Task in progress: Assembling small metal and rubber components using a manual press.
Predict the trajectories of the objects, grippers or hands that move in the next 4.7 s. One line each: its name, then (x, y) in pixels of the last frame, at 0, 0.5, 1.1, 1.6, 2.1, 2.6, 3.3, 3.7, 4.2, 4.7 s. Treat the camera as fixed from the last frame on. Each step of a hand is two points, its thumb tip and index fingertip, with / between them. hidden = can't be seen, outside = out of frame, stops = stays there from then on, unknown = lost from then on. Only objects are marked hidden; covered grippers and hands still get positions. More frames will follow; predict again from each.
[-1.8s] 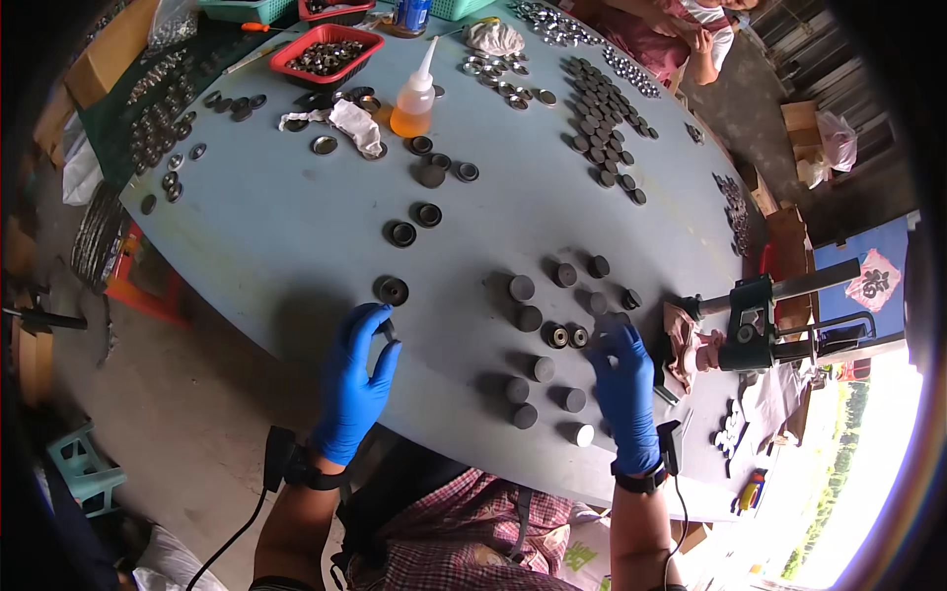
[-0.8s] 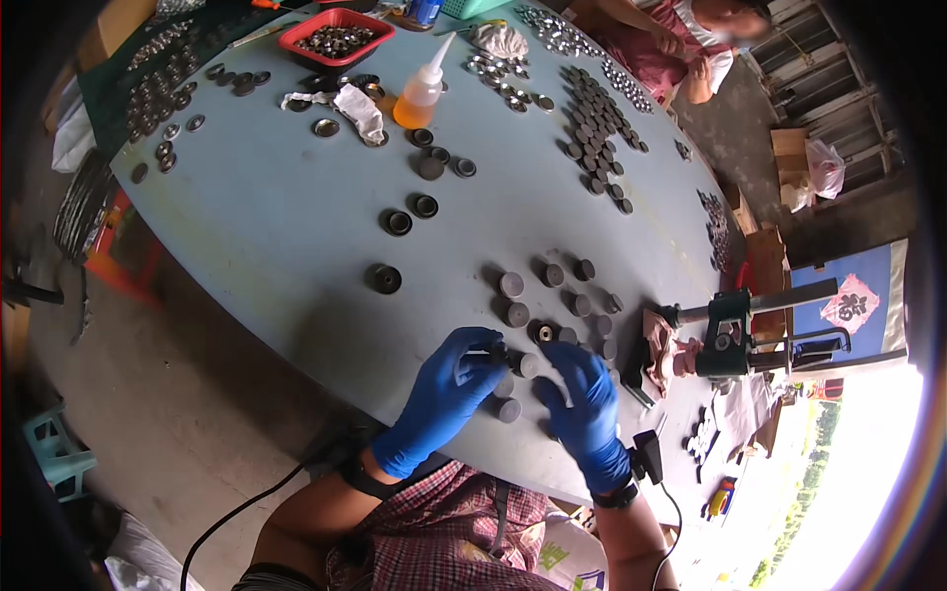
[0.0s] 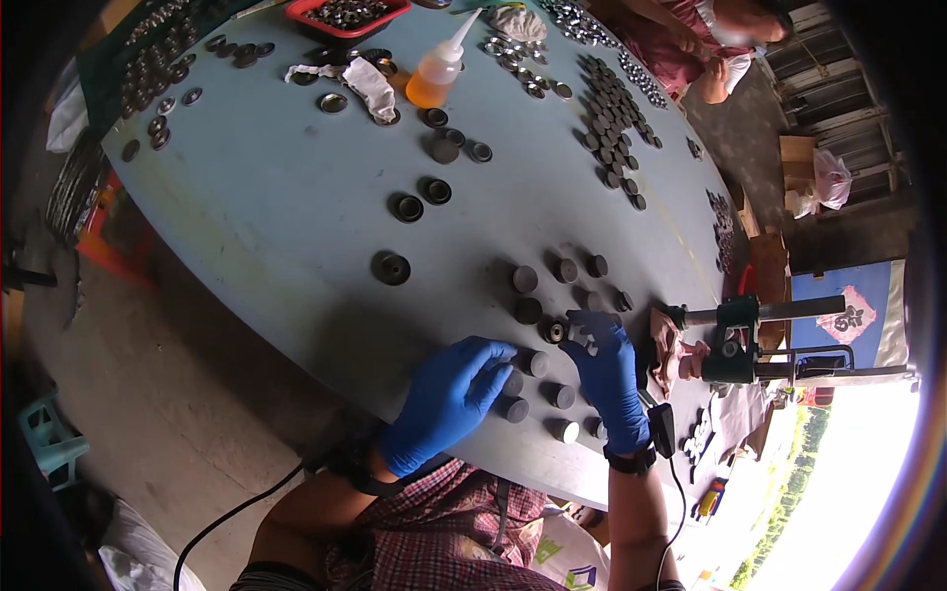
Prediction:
press lever with black grip: (821, 363) (821, 363) (821, 363) (821, 363) (821, 363) (821, 363) (813, 369) (810, 387) (810, 393) (797, 423)
dark round cap assembly: (621, 300) (621, 300) (629, 304) (610, 297) (616, 299) (644, 359) (654, 347) (662, 363) stops
dark round cover disc: (580, 337) (558, 329) (566, 334) (566, 334) (566, 334) (566, 334) hidden hidden hidden hidden
left hand: (505, 367)/(507, 355) (497, 374)/(511, 365) (496, 363)/(510, 354) (577, 354)/(591, 348) (550, 359)/(564, 352) (614, 382)/(646, 340) (650, 356)/(659, 340) (666, 371)/(669, 353) (668, 372)/(674, 355) (665, 379)/(673, 353)
right hand: (565, 345)/(575, 318) (552, 344)/(558, 330) (621, 321)/(628, 304) (609, 312)/(609, 293) (622, 313)/(625, 284) (633, 371)/(655, 333) (828, 370)/(827, 347) (843, 376)/(825, 370) (820, 374)/(814, 376) (813, 414)/(809, 417)

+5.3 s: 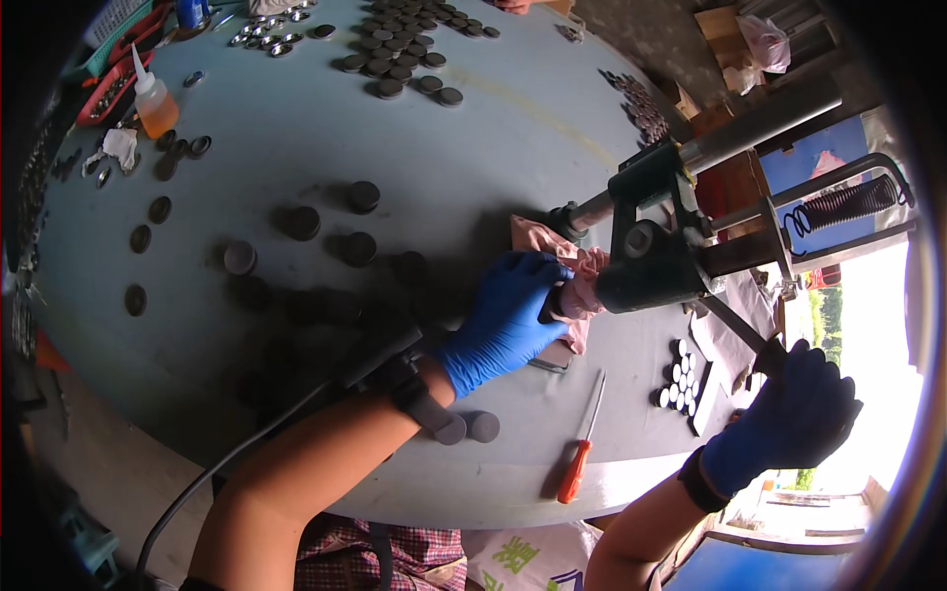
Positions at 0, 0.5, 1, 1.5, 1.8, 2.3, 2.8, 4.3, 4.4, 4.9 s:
press lever with black grip: (799, 384) (827, 338) (873, 369) (827, 239) (828, 235) (828, 235) (828, 235) (790, 370) (791, 363) (814, 268)
dark round cap assembly: (559, 303) (559, 305) (559, 305) (559, 305) (565, 312) (580, 330) (442, 110) stops
dark round cap assembly: hidden hidden hidden (442, 282) (454, 253) (426, 227) hidden (581, 314) (581, 314) (596, 327)
dark round cap assembly: hidden hidden hidden hidden hidden hidden hidden (478, 403) (488, 373) (551, 293)
left hand: (567, 317)/(564, 278) (507, 332)/(515, 271) (421, 317)/(443, 285) (433, 300)/(455, 263) (435, 269)/(460, 234) (418, 249)/(434, 210) (335, 268)/(348, 220) (476, 444)/(493, 409) (488, 404)/(501, 374) (561, 311)/(573, 249)
right hand: (845, 400)/(824, 398) (878, 355)/(841, 360) (876, 370)/(842, 374) (803, 268)/(790, 223) (563, 260)/(569, 244) (566, 367)/(574, 300) (397, 158)/(423, 132) (850, 382)/(805, 396) (850, 370)/(806, 385) (851, 226)/(835, 258)

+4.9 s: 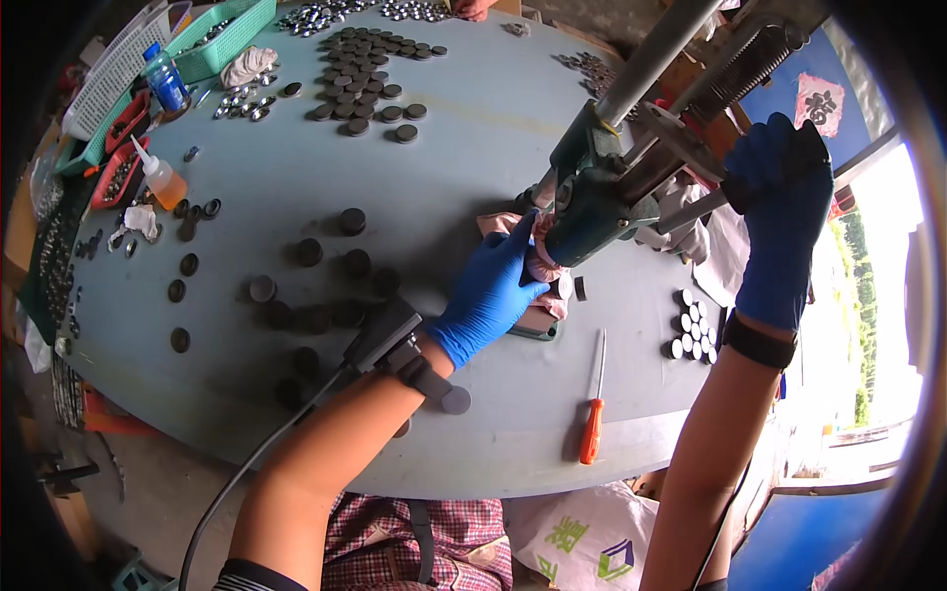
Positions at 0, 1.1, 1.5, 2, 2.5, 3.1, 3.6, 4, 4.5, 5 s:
press lever with black grip: (772, 174) (774, 266) (766, 284) (773, 163) (761, 135) (779, 234) (771, 276) (778, 247) (776, 177) (784, 236)
dark round cap assembly: (579, 288) (608, 297) stops
dark round cap assembly: (530, 266) (528, 277) (528, 277) (542, 283) (565, 291) (565, 285) (565, 285) (565, 285) (572, 303) (596, 332)
dark round cap assembly: hidden hidden (450, 334) (516, 258) (517, 264) (528, 277) (528, 277) (528, 277) (567, 276) (588, 279)
dark round cap assembly: (385, 281) (385, 281) (385, 281) (385, 281) (385, 281) (396, 279) (405, 278) (500, 255) (525, 267) (532, 275)
dark round cap assembly: (355, 263) (355, 263) (355, 263) (355, 263) (355, 263) (355, 263) (355, 263) (355, 263) (355, 263) (378, 263)
left hand: (545, 281)/(540, 223) (513, 328)/(508, 259) (447, 356)/(453, 315) (518, 260)/(528, 225) (531, 275)/(533, 227) (444, 293)/(438, 238) (404, 293)/(405, 268) (498, 268)/(504, 240) (544, 279)/(536, 220) (428, 267)/(417, 218)
right hand: (794, 118)/(786, 155) (837, 254)/(796, 287) (832, 288)/(784, 314) (787, 112)/(784, 153) (771, 91)/(773, 126) (837, 209)/(803, 245) (833, 274)/(787, 292) (833, 226)/(794, 254) (790, 131)/(789, 164) (837, 217)/(800, 247)

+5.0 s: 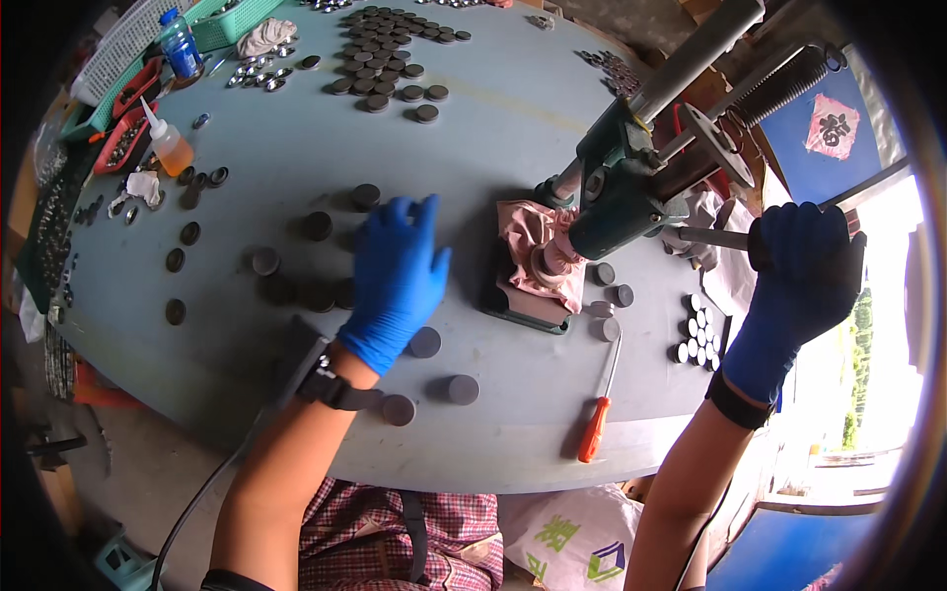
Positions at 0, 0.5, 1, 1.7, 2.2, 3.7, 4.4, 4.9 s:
press lever with black grip: (802, 245) (782, 291) (794, 167) (784, 287) (793, 237) (783, 155) (777, 145) (779, 145)
dark round cap assembly: (545, 266) (545, 266) (575, 273) stops
dark round cap assembly: (386, 242) (407, 244) (543, 253) (538, 266) stops
dark round cap assembly: (365, 197) (365, 197) (365, 197) (364, 194) (368, 208) (385, 209) (386, 220) (517, 254)
left hand: (437, 250)/(429, 198) (405, 257)/(405, 231) (555, 273)/(555, 218) (367, 205)/(362, 176) (370, 215)/(371, 191) (384, 223)/(388, 195) (382, 236)/(388, 207) (516, 259)/(522, 234)
right hand: (854, 232)/(818, 258) (846, 298)/(801, 313) (808, 122)/(798, 158) (847, 294)/(802, 312) (843, 214)/(811, 245) (805, 120)/(793, 146) (797, 107)/(774, 117) (795, 106)/(775, 117)

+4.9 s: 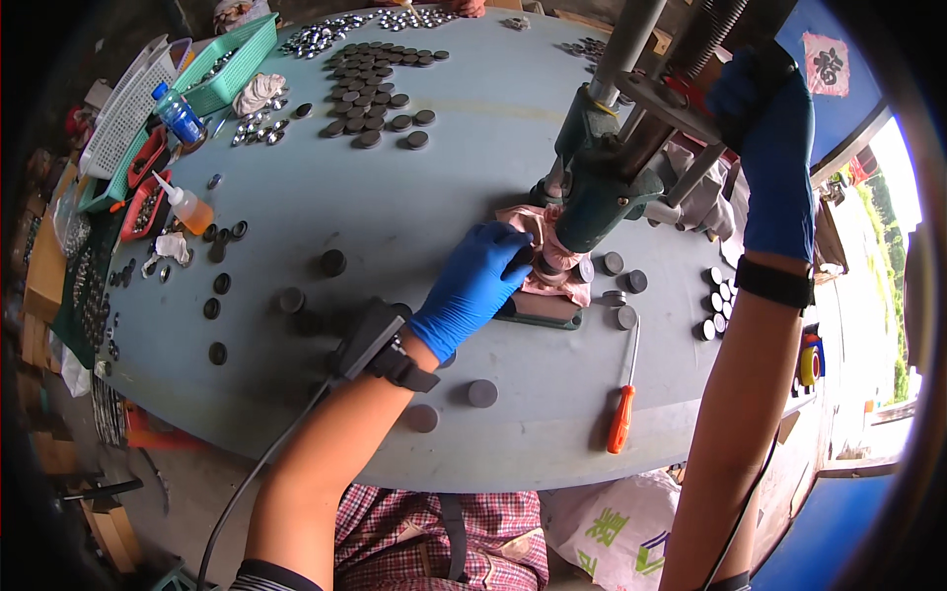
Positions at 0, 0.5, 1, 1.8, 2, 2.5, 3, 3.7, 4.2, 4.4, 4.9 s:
press lever with black grip: (758, 95) (757, 93) (779, 145) (790, 195) (794, 191) (755, 94) (744, 97) hidden hidden hidden hidden
dark round cap assembly: (547, 267) (585, 273) stops
dark round cap assembly: (521, 259) (545, 261) (542, 261) (549, 267) (549, 267) (515, 276) (520, 394) (498, 440) (490, 434) (493, 427) (486, 424)
left hand: (524, 263)/(525, 239) (565, 267)/(559, 220) (561, 265)/(541, 202) (414, 258)/(404, 211) (541, 283)/(524, 238) (518, 287)/(515, 254) (501, 417)/(523, 373) (486, 458)/(498, 419) (494, 461)/(478, 411) (478, 436)/(492, 427) (452, 408)/(489, 423)
right hand: (763, 48)/(745, 65) (761, 45)/(749, 68) (794, 91)/(784, 135) (837, 172)/(808, 212) (839, 162)/(811, 202) (765, 92)/(732, 86) (507, 419)/(530, 367) (502, 455)/(491, 411) (503, 453)/(503, 409) (501, 437)/(500, 418) (503, 419)/(500, 415)

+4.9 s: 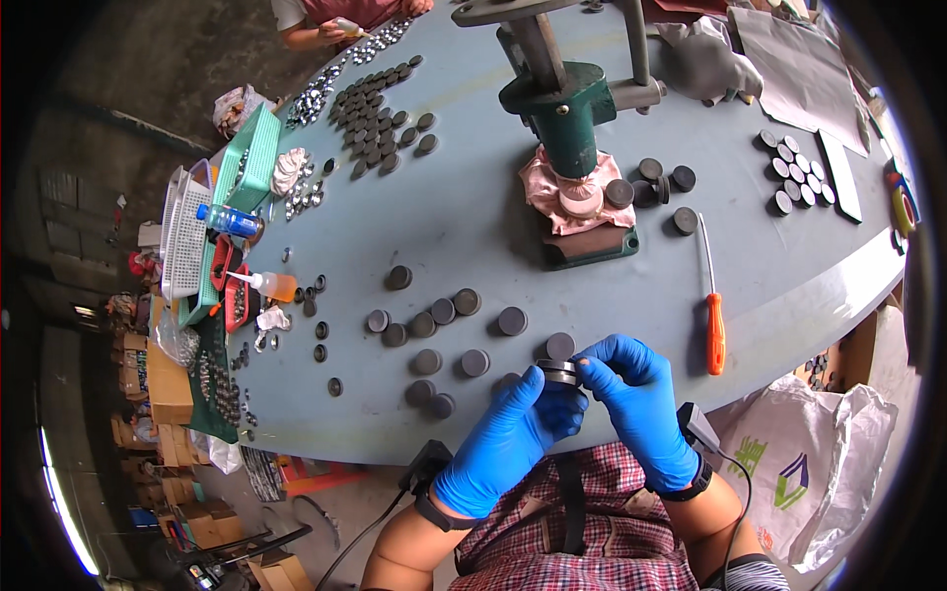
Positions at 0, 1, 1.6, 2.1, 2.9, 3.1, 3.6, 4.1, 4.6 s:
press lever with black grip: hidden outside outside (796, 55) outside outside outside outside (763, 64)
dark round cap assembly: (558, 375) (569, 201) (579, 199) (580, 199) (573, 197) (573, 197) hidden hidden hidden
dark round cap assembly: (466, 301) hidden hidden hidden (470, 299) (474, 296) (568, 193) (573, 203) (573, 203)
left hand: (522, 369)/(568, 374) (596, 204)/(573, 183) (608, 204)/(571, 172) (608, 207)/(572, 172) (491, 321)/(464, 284) (488, 307)/(471, 279) (587, 195)/(571, 162) (562, 242)/(529, 189) (422, 272)/(410, 254)

